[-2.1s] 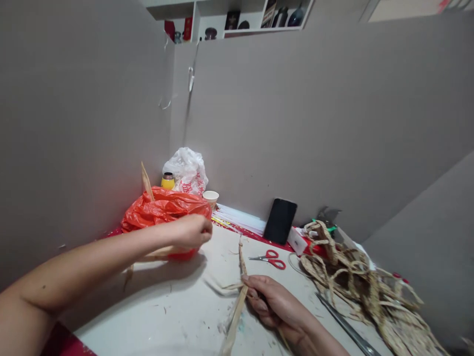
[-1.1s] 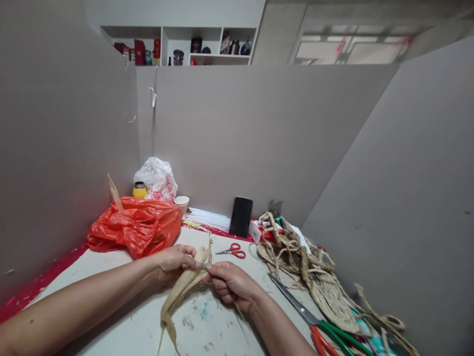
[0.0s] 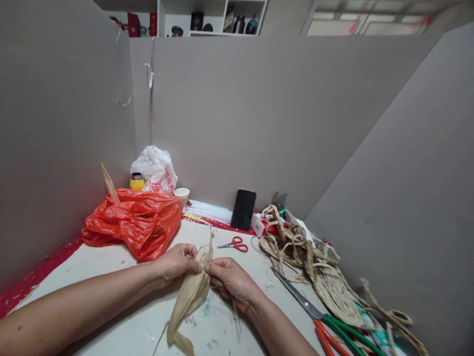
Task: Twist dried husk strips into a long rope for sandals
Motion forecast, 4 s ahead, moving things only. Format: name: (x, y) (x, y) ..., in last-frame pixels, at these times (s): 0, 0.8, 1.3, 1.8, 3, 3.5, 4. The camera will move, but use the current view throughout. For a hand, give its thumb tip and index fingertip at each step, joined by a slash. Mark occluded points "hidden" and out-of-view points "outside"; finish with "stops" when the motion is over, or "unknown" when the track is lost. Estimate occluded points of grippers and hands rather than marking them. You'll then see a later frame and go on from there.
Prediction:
long dried husk strip: (187, 295) (130, 222) (105, 248) stops
long dried husk strip: hidden (137, 232) (111, 215) stops
left hand: (205, 270)/(196, 260) (153, 191)/(150, 187) (177, 253)/(172, 249) (203, 267)/(196, 262) (202, 267)/(202, 267) (211, 264)/(207, 276) (203, 267)/(201, 278)
right hand: (204, 267)/(216, 279) (203, 269)/(208, 280) (203, 269)/(212, 280) (207, 264)/(207, 274) (207, 263)/(203, 276) (206, 263)/(208, 279) (201, 268)/(213, 284)

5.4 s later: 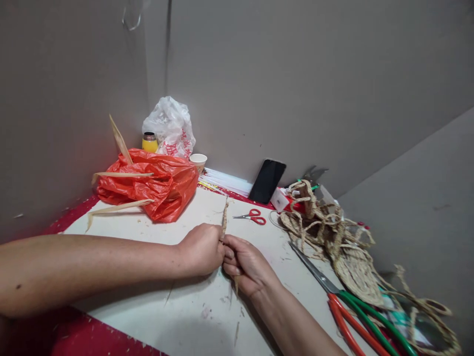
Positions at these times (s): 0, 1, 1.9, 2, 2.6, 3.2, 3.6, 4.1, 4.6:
left hand: (223, 246)/(224, 251) (224, 241)/(220, 250) (225, 241)/(222, 250) (224, 242)/(221, 251) (226, 241)/(220, 246) (224, 242)/(219, 247) (220, 241)/(216, 248) (225, 248)/(225, 250) (214, 238)/(216, 237)
right hand: (219, 236)/(228, 245) (223, 241)/(223, 251) (226, 239)/(227, 256) (220, 242)/(220, 259) (213, 331)/(221, 347) (216, 232)/(224, 249) (219, 236)/(227, 251) (215, 237)/(227, 251) (215, 237)/(220, 248)

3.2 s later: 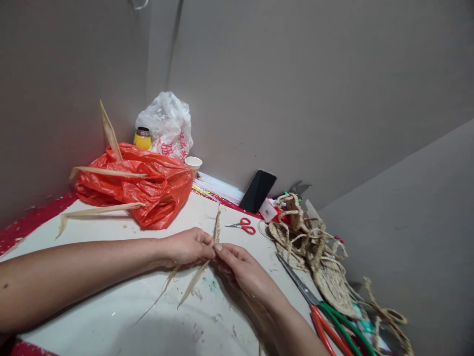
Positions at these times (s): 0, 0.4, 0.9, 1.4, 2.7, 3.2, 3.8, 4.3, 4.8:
twisted husk rope: (217, 242) (216, 241) (213, 244) (215, 248) (212, 253) (210, 254) (210, 256) (213, 255) (213, 244)
left hand: (221, 255)/(215, 260) (216, 254)/(211, 261) (221, 262)/(220, 263) (210, 251)/(210, 249) (213, 257)/(205, 263) (211, 258)/(205, 267) (219, 262)/(210, 270) (221, 261)/(212, 268) (216, 260)/(216, 273)
right hand: (213, 244)/(220, 263) (216, 248)/(223, 265) (212, 250)/(224, 265) (213, 251)/(216, 262) (218, 259)/(226, 276) (200, 264)/(198, 279) outside/(231, 347) (231, 257)/(228, 253) (209, 245)/(214, 275)

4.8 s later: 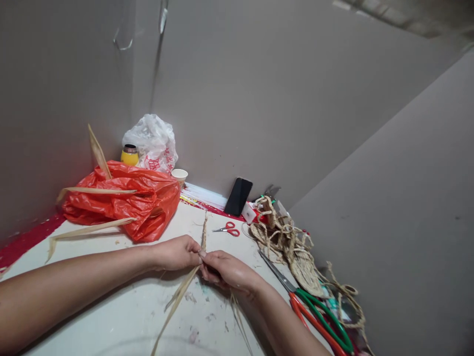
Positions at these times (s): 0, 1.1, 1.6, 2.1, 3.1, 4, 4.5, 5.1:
long dried husk strip: (90, 229) (90, 229) (81, 241) (129, 262) (191, 292) (196, 300) (199, 282) (54, 197)
left hand: (206, 264)/(207, 277) (185, 335)/(181, 344) (129, 227)/(118, 232) (150, 235)/(147, 229) (198, 268)/(196, 261) (202, 267)/(193, 257) (184, 257)/(193, 241) (70, 162)/(70, 171)
right hand: (199, 251)/(206, 278) (199, 263)/(198, 273) (198, 265)/(201, 277) unknown

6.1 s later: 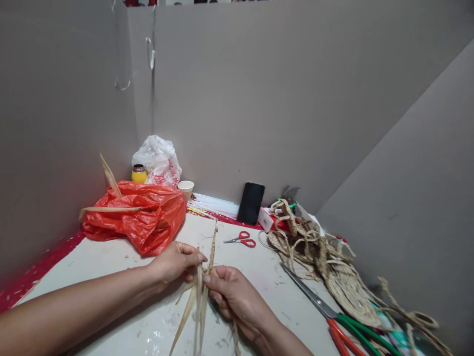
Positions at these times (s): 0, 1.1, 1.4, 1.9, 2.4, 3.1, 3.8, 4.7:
left hand: (209, 255)/(205, 264) (208, 275)/(204, 273) (208, 282)/(208, 275) (199, 265)/(202, 260) (205, 273)/(205, 271) (209, 269)/(204, 280) (208, 276)/(202, 281) (204, 278)/(196, 281)
right hand: (203, 273)/(213, 288) (205, 271)/(208, 289) (206, 266)/(211, 286) (207, 268)/(209, 282) (208, 267)/(207, 281) (205, 270)/(208, 286) (207, 279)/(214, 296) (193, 296)/(193, 310)

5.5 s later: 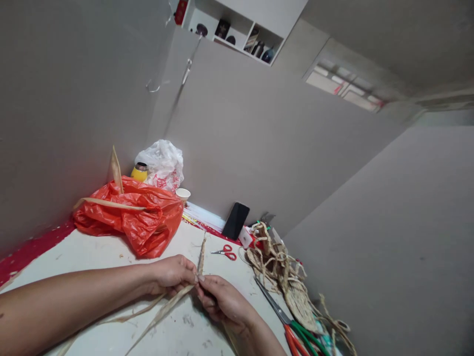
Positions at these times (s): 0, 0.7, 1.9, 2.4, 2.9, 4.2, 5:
twisted husk rope: (199, 273) (198, 280) (202, 280) stops
left hand: (203, 285)/(195, 283) (203, 299)/(200, 304) (202, 288)/(196, 298) (203, 287)/(195, 296) (207, 291)/(202, 298) (204, 309)/(203, 310) (199, 291)/(197, 304)
right hand: (199, 274)/(202, 296) (198, 280)/(205, 299) (203, 291)/(204, 309) (196, 301)/(193, 325) unknown

